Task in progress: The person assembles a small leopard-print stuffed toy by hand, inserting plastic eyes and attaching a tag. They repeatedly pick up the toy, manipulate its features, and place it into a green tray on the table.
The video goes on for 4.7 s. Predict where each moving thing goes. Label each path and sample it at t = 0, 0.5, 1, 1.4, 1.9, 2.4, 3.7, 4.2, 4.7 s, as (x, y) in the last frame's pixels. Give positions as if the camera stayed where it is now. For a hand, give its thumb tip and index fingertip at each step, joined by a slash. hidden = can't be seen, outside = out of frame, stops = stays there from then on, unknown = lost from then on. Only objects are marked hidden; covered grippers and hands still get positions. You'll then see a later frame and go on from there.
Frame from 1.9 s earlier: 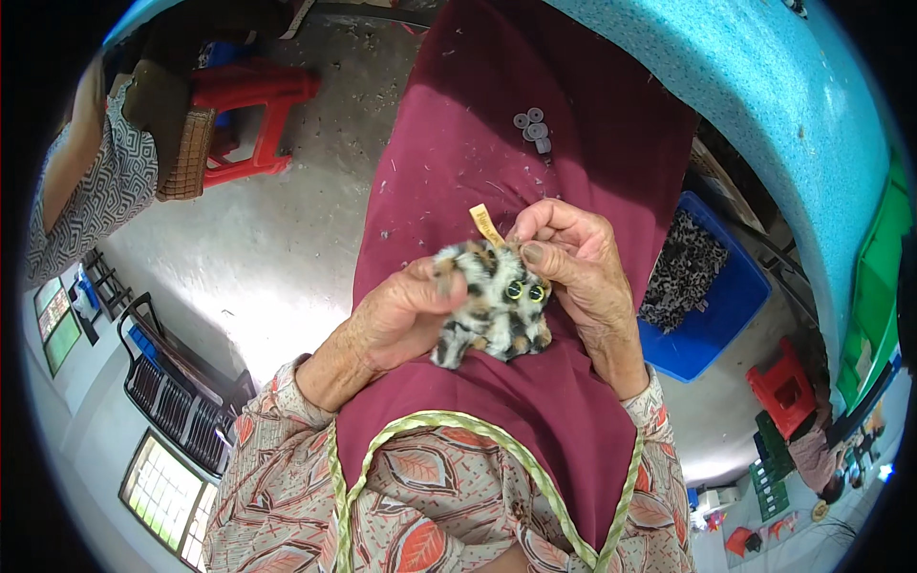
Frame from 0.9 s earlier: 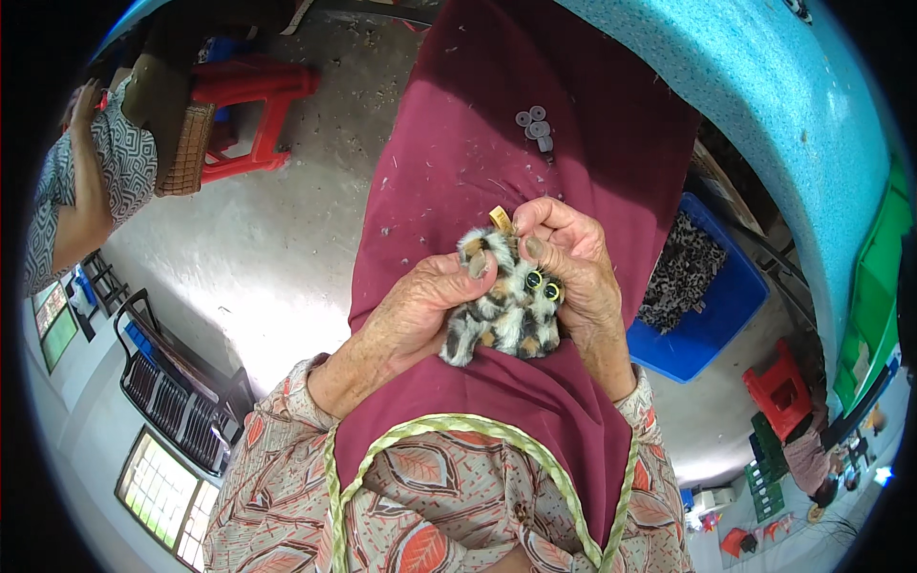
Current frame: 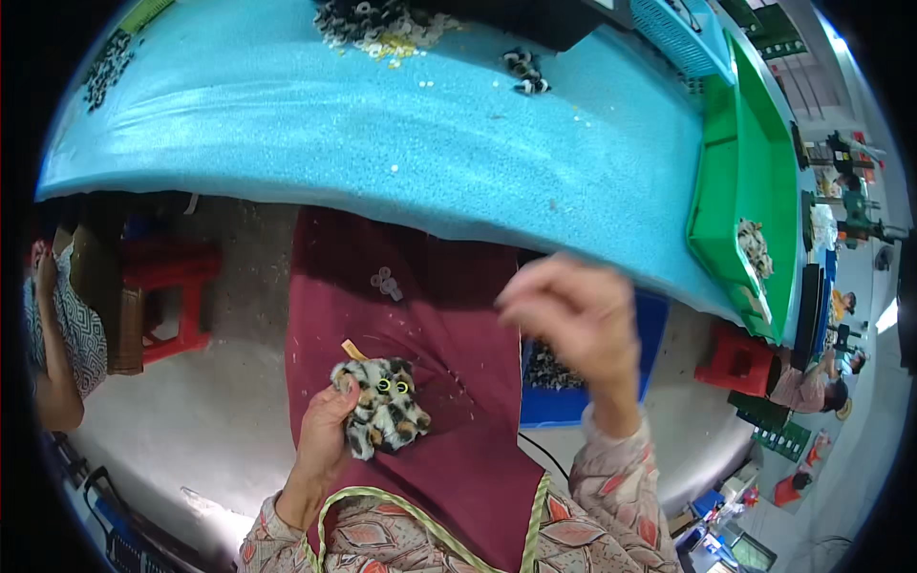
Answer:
leopard-print plush toy: (380, 405) (376, 401) (373, 401) (383, 402) (381, 406) (388, 408) (398, 448) (379, 454) (367, 449)
small black plastic toy nose: hidden (536, 85) (574, 109) (419, 382) (398, 404) (400, 404) hidden (374, 433) hidden
left hand: (352, 376)/(379, 376) (343, 373)/(372, 369) (349, 378)/(371, 370) (357, 374)/(384, 374) (371, 378)/(389, 371) (386, 397)/(389, 374) (365, 436)/(379, 426) (368, 462)/(356, 451) (363, 434)/(366, 422)
right hand: (516, 298)/(511, 290) (542, 95)/(549, 73) (577, 114)/(568, 91) (427, 389)/(416, 360) (408, 406)/(395, 373) (409, 403)/(396, 374) (429, 452)/(414, 441) (406, 483)/(402, 476) (420, 473)/(397, 455)

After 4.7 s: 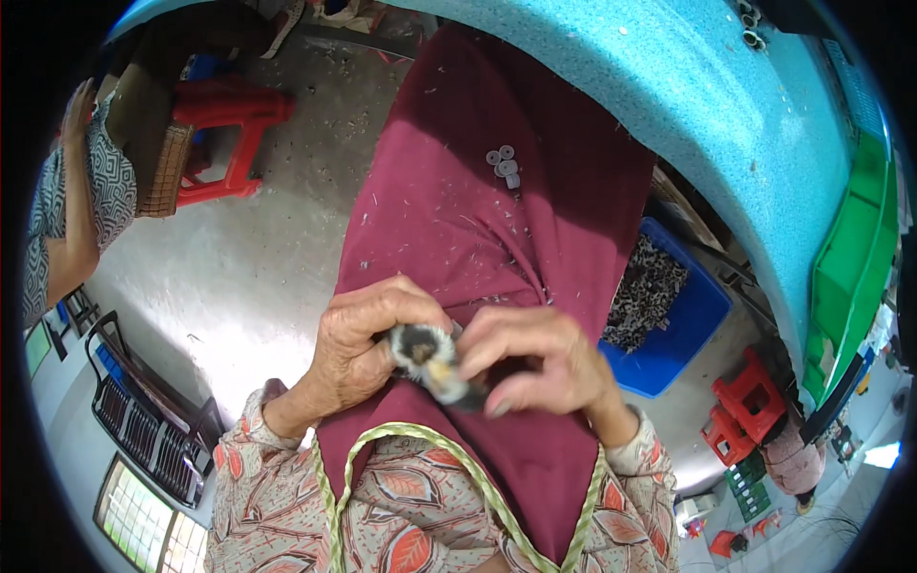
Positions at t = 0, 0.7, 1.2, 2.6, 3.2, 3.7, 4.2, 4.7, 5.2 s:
leopard-print plush toy: (434, 361) (459, 360) (458, 360) (456, 366) (470, 351) (467, 348) (462, 324) (469, 319) (547, 315)
white plastic washer: hidden hidden (496, 168) (454, 329) hidden hidden hidden hidden hidden
left hand: (435, 341)/(445, 327) (450, 347)/(446, 342) (432, 351)/(446, 342) (436, 350)/(441, 339) (442, 331)/(470, 300) (465, 346)/(464, 308) (461, 310)/(464, 283) (440, 283)/(472, 281) (464, 316)/(474, 248)
right hand: (488, 405)/(472, 379) (517, 157)/(508, 143) (518, 169)/(510, 163) (467, 335)/(448, 317) (477, 320)/(476, 316) (459, 358)/(483, 334) (495, 299)/(492, 283) (492, 258)/(485, 249) (577, 289)/(579, 261)

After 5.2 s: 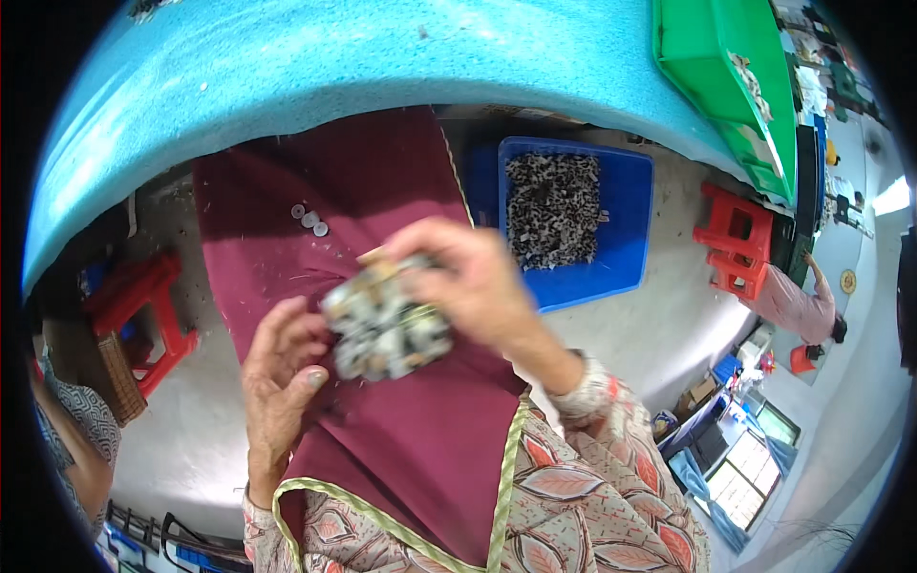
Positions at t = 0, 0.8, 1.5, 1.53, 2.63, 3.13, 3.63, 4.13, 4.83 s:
leopard-print plush toy: hidden hidden hidden hidden (736, 109) (688, 43) (794, 58) (267, 253) (332, 273)
left hand: (325, 367)/(306, 306) (199, 234)/(200, 232) (201, 208)/(190, 199) (209, 212)/(195, 207) (252, 218)/(235, 205) (253, 211)/(239, 199) (231, 216)/(211, 191) (232, 209)/(255, 195) (295, 228)/(327, 214)
right hand: (401, 284)/(387, 257) (463, 97)/(483, 73) (474, 146)/(483, 121) (475, 154)/(481, 129) (761, 118)/(760, 87) (715, 90)/(727, 49) (799, 95)/(796, 62) (299, 248)/(304, 205) (349, 198)/(328, 213)

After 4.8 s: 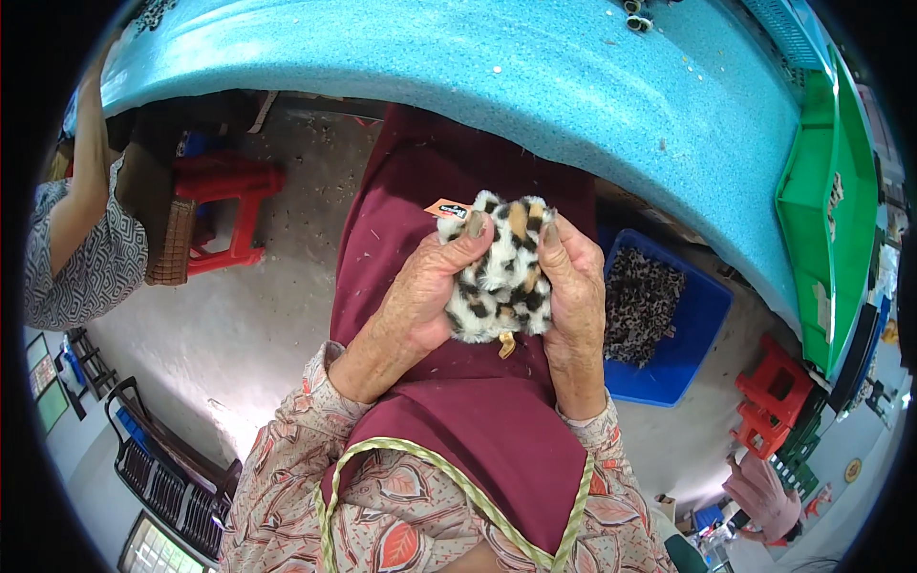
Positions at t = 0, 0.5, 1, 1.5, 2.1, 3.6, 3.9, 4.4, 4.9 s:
leopard-print plush toy: (497, 268) (511, 269) (481, 273) (494, 276) (475, 282) (456, 341) (425, 325) (441, 341) (438, 338)
left hand: (482, 217)/(506, 220) (497, 343)/(496, 264) (486, 267)/(478, 251) (486, 280)/(454, 243) (454, 254)/(478, 255) (458, 325)/(468, 309) (420, 316)/(430, 285) (448, 334)/(456, 317) (445, 326)/(457, 306)
right hand: (546, 219)/(510, 220) (561, 218)/(517, 216) (531, 263)/(532, 227) (529, 261)/(513, 258) (527, 255)/(529, 236) (474, 300)/(473, 307) (532, 298)/(531, 284) (665, 52)/(662, 32) (660, 61)/(650, 34)

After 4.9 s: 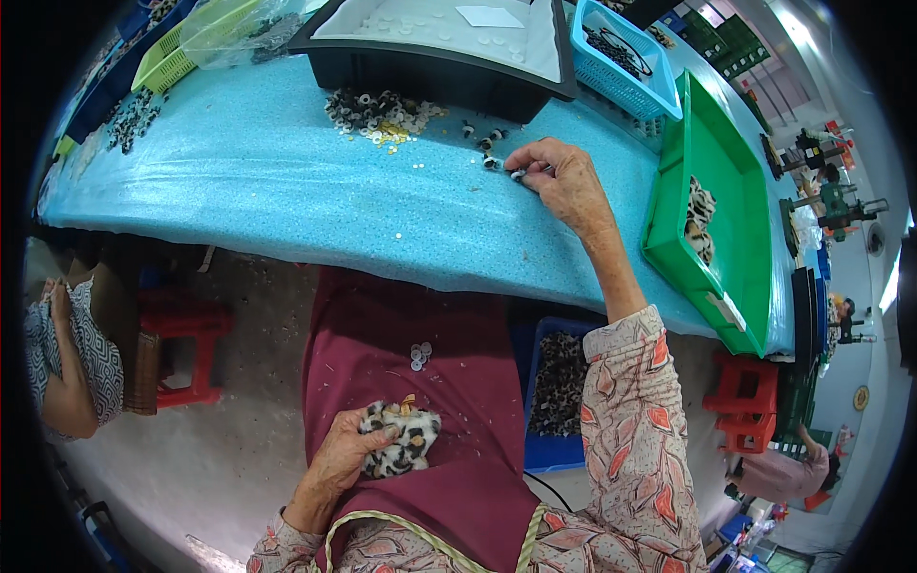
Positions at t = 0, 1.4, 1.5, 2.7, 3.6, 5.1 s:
leopard-print plush toy: (397, 440) (394, 420) (395, 420) (406, 432) (416, 443) (423, 477)
plastic toy eye: (517, 175) (452, 388) (446, 393) (424, 420) hidden hidden
left hand: (400, 430)/(406, 414) (379, 396)/(397, 397) (379, 395)/(397, 397) (404, 402)/(412, 401) (428, 443)/(427, 424) (419, 471)/(410, 466)
right hand: (523, 179)/(511, 160) (463, 395)/(454, 372) (453, 402)/(444, 380) (429, 426)/(422, 393) (433, 439)/(424, 399) (446, 365)/(439, 362)

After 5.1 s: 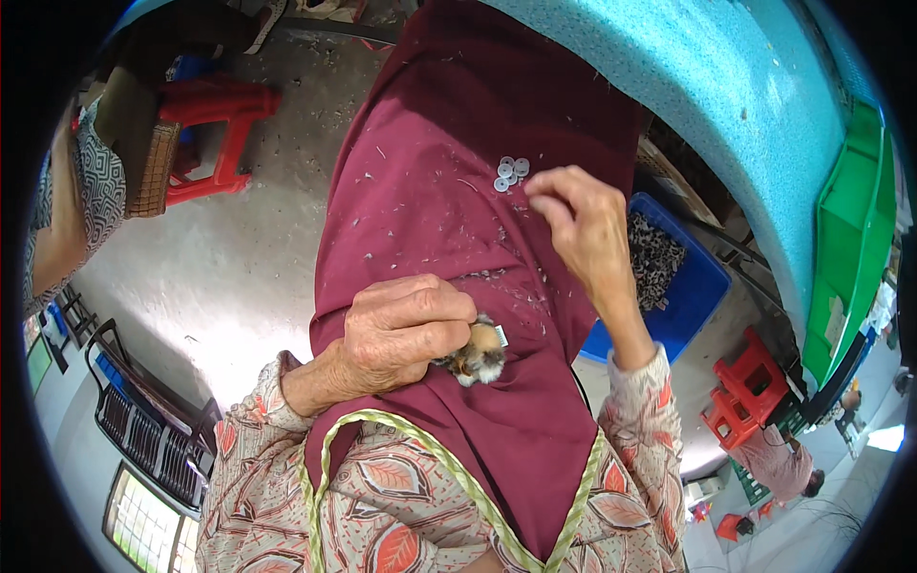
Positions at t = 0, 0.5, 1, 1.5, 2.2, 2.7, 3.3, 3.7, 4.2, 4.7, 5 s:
leopard-print plush toy: (470, 351) (458, 343) (454, 337) (456, 330) (457, 311) (466, 319) (456, 288) (457, 286) (464, 287) (459, 285) (458, 266)
plastic toy eye: hidden hidden hidden hidden hidden hidden hidden (441, 275) (448, 275) (446, 272) (444, 249)
white plastic washer: hidden (506, 163) (452, 290) (453, 288) hidden hidden hidden hidden hidden hidden hidden
left hand: (466, 338)/(459, 331) (440, 331)/(445, 332) (424, 329)/(441, 327) (430, 312)/(442, 306) (448, 301)/(455, 261) (452, 314)/(460, 276) (463, 271)/(464, 243) (461, 301)/(468, 261) (472, 291)/(476, 255) (468, 291)/(475, 257) (464, 266)/(476, 233)
right hand: (545, 196)/(538, 190) (514, 162)/(510, 152) (463, 292)/(452, 275) (467, 293)/(456, 277) (471, 278)/(474, 266) (458, 321)/(481, 282) (482, 269)/(485, 245) (486, 253)/(495, 228) (518, 233)/(501, 240) (495, 246)/(506, 273) (546, 259)/(556, 247)

